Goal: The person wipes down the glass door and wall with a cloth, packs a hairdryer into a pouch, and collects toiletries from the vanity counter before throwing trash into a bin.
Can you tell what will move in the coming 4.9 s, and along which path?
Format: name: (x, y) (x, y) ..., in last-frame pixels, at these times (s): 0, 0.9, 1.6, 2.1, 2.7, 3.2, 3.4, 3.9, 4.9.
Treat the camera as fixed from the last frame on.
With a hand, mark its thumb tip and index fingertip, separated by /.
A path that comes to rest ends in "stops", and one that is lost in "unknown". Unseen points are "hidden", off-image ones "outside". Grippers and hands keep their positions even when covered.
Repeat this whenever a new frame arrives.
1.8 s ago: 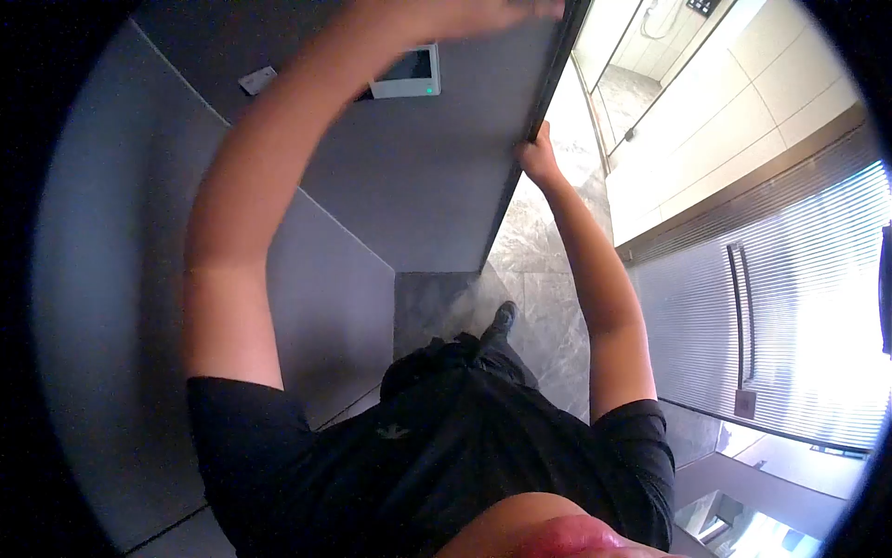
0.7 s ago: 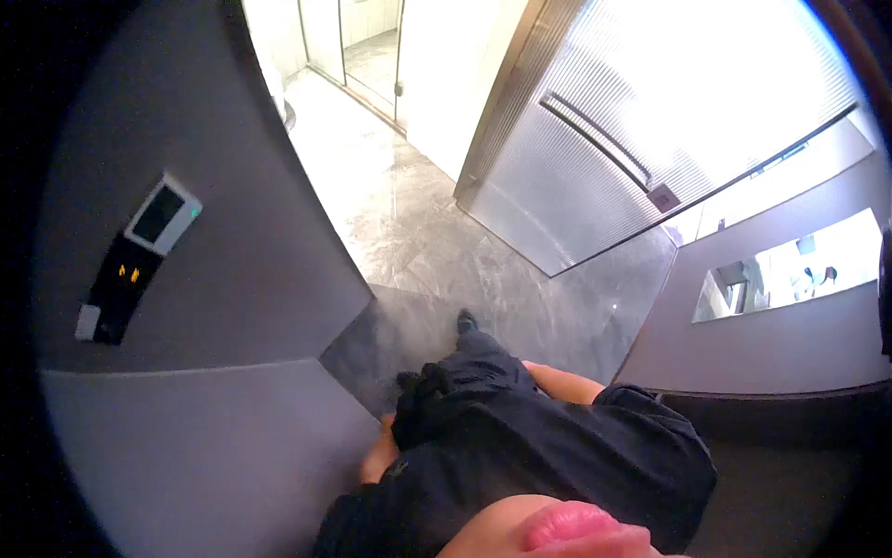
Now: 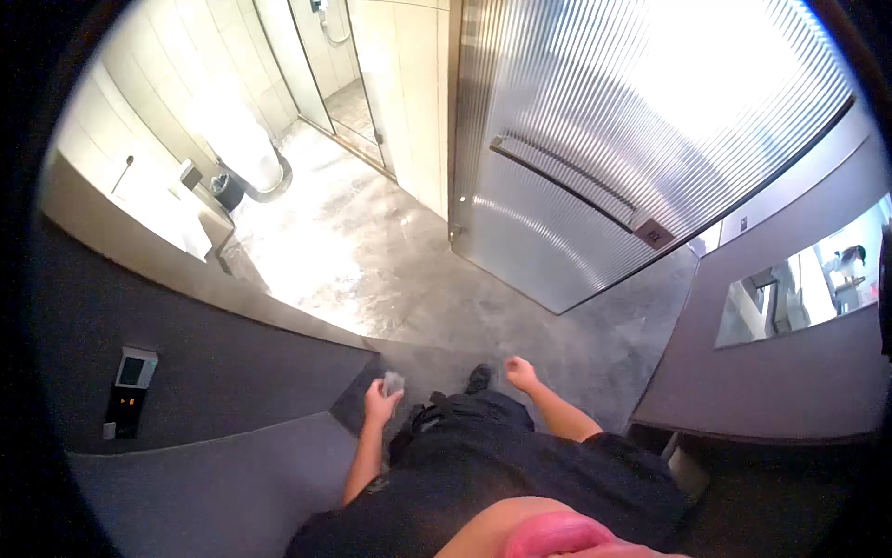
grey cleaning cloth: (393, 382) (506, 266) (604, 95) outside outside outside hidden hidden hidden
left hand: (403, 395)/(391, 388) (514, 248)/(514, 243) (455, 93)/(451, 87) outside outside outside outside outside outside
right hand: (503, 373)/(505, 365) (514, 252)/(507, 256) (621, 95)/(623, 98) outside outside outside outside outside outside

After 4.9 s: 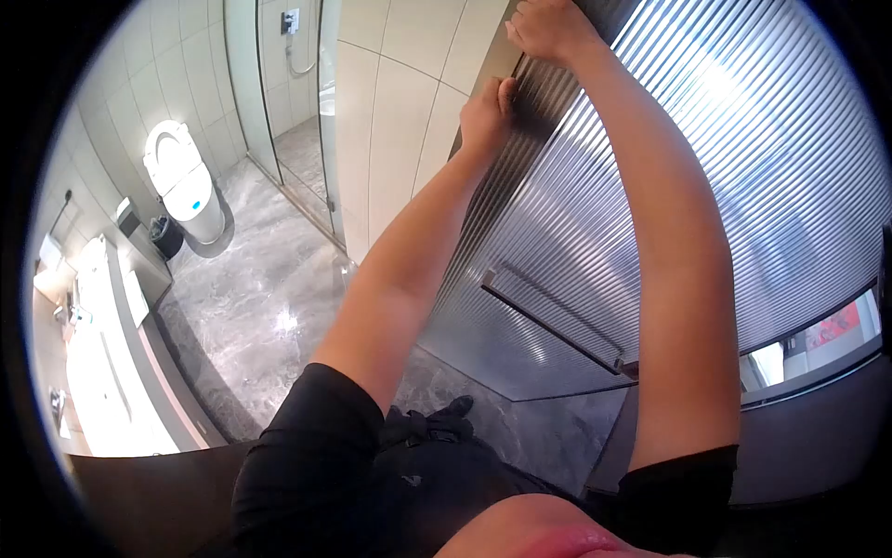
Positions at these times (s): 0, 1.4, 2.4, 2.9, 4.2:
left hand: (510, 82)/(505, 90) (477, 154)/(473, 157) (462, 183)/(460, 175) (459, 196)/(454, 186) (461, 206)/(453, 195)
right hand: (515, 29)/(534, 29) (474, 122)/(483, 118) (453, 177)/(462, 173) (448, 188)/(457, 184) (442, 196)/(449, 186)

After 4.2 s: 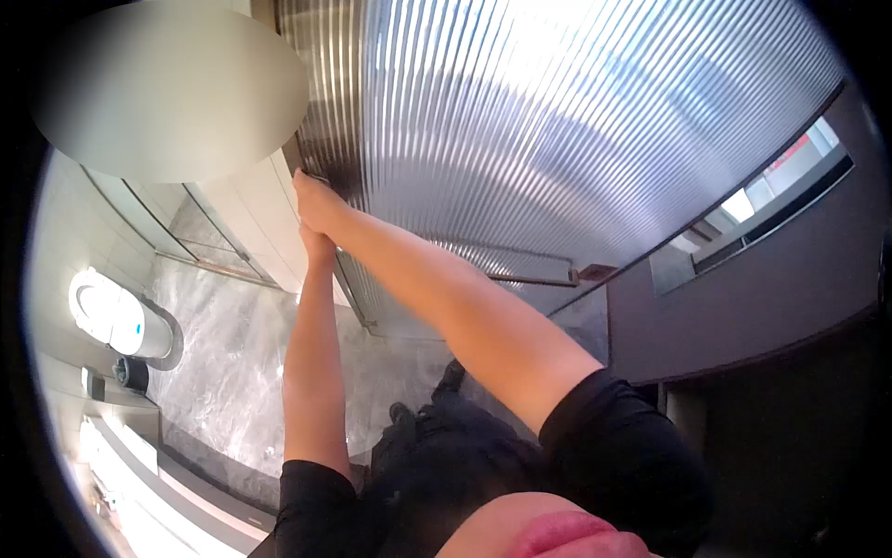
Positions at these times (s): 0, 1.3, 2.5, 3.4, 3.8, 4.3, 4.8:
grey cleaning cloth: (315, 181) (313, 186) (318, 187) (364, 280) (425, 347) (365, 322) (287, 338)
left hand: (329, 209)/(319, 200) (321, 213)/(313, 207) (327, 208)/(321, 205) (321, 199)/(321, 203) (322, 215)/(313, 214) (315, 337)/(325, 337) (203, 345)/(208, 341)
right hand: (305, 211)/(308, 196) (316, 236)/(312, 217) (315, 221)/(314, 203) (357, 251)/(340, 257) (419, 307)/(397, 317) (332, 308)/(322, 309) (216, 332)/(221, 339)

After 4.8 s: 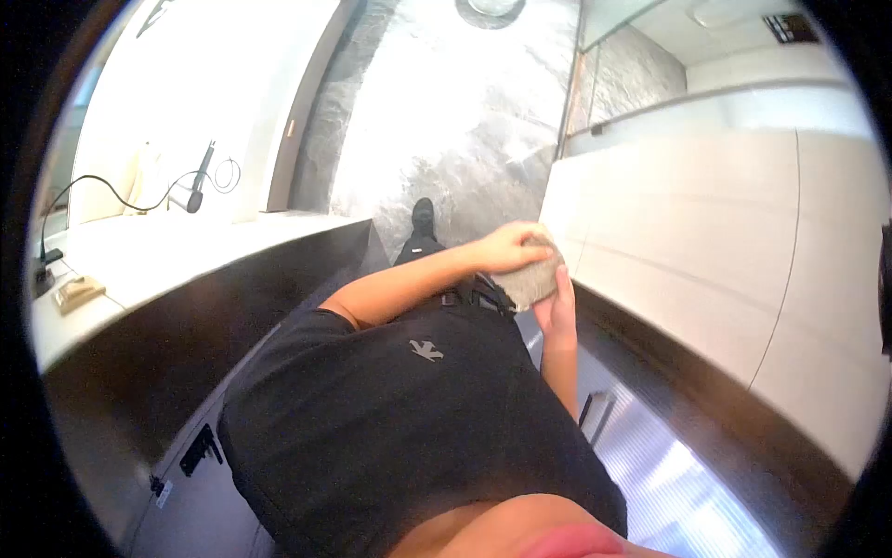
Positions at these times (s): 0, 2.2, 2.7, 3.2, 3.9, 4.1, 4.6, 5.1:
grey cleaning cloth: (528, 278) (275, 33) stops
black corded hairdryer: (198, 187) (198, 187) (198, 187) (186, 188) (166, 190) (152, 189) (164, 208) (231, 127)

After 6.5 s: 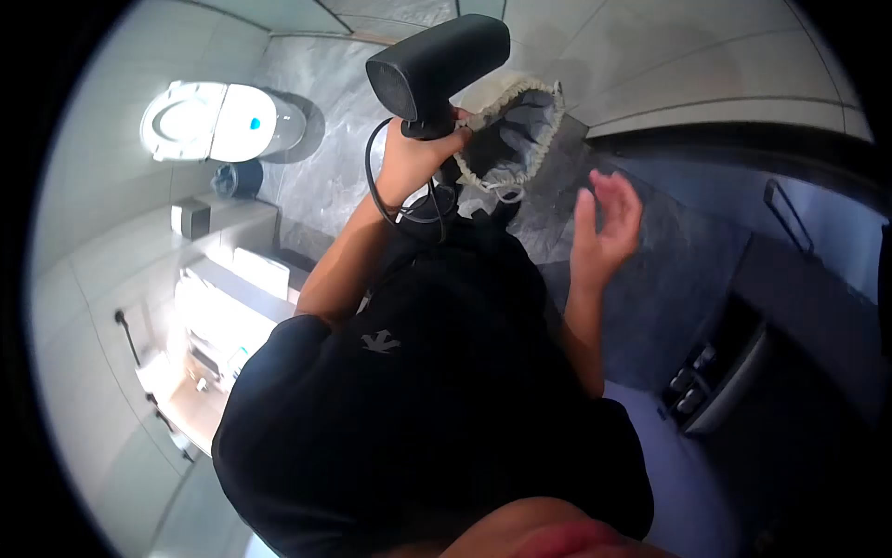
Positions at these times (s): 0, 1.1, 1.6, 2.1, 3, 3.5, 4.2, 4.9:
black corded hairdryer: (433, 78) (517, 163) (515, 150) (494, 172) (505, 177) (522, 177) (518, 168) hidden
beige drawstring pouch: (509, 133) (547, 150) (535, 141) (532, 137) (516, 160) (524, 156) (528, 163) (515, 163)
left hand: (465, 135)/(460, 117) (508, 210)/(489, 190) (493, 198)/(481, 167) (507, 181)/(504, 189) (484, 232)/(490, 199) (510, 210)/(511, 210) (480, 149)/(479, 151) (480, 161)/(477, 163)
right hand: (562, 190)/(604, 165) (551, 117)/(566, 102) (546, 118)/(551, 105) (512, 151)/(508, 140) (530, 142)/(521, 139) (539, 149)/(531, 141) (566, 157)/(555, 137) (525, 244)/(526, 199)

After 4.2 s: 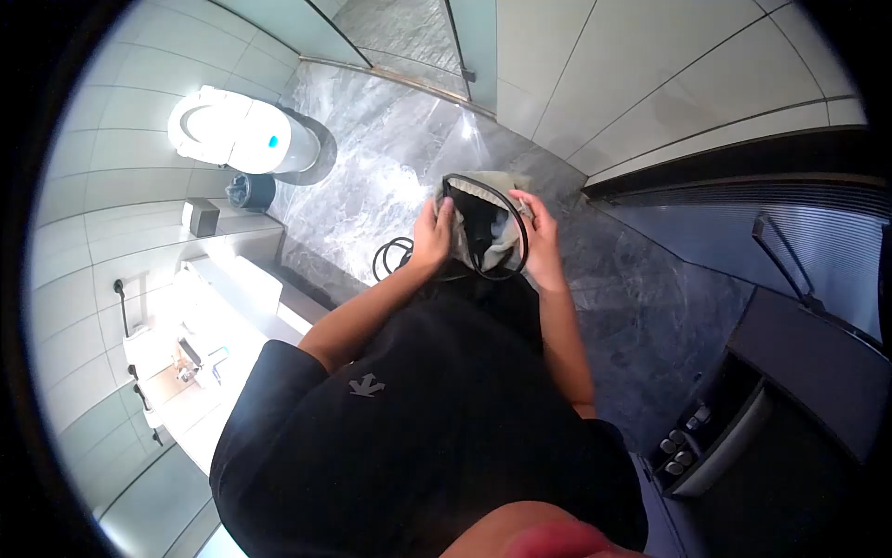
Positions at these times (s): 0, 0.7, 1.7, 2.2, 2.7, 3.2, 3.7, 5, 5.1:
beige drawstring pouch: (486, 216) (470, 215) (463, 197) (462, 193) (453, 181) (459, 196) (464, 193) (480, 198) (487, 200)
left hand: (446, 200)/(448, 201) (438, 211)/(436, 213) (425, 155)/(426, 166) (441, 148)/(443, 162) (456, 158)/(459, 177) (466, 169)/(472, 179) (457, 156)/(457, 169) (483, 211)/(487, 207) (480, 201)/(484, 197)
right hand: (518, 212)/(511, 193) (467, 292)/(473, 250) (538, 205)/(529, 188) (501, 245)/(500, 224) (464, 239)/(473, 206) (474, 222)/(464, 211) (476, 243)/(467, 219) (478, 168)/(463, 169) (476, 162)/(466, 165)

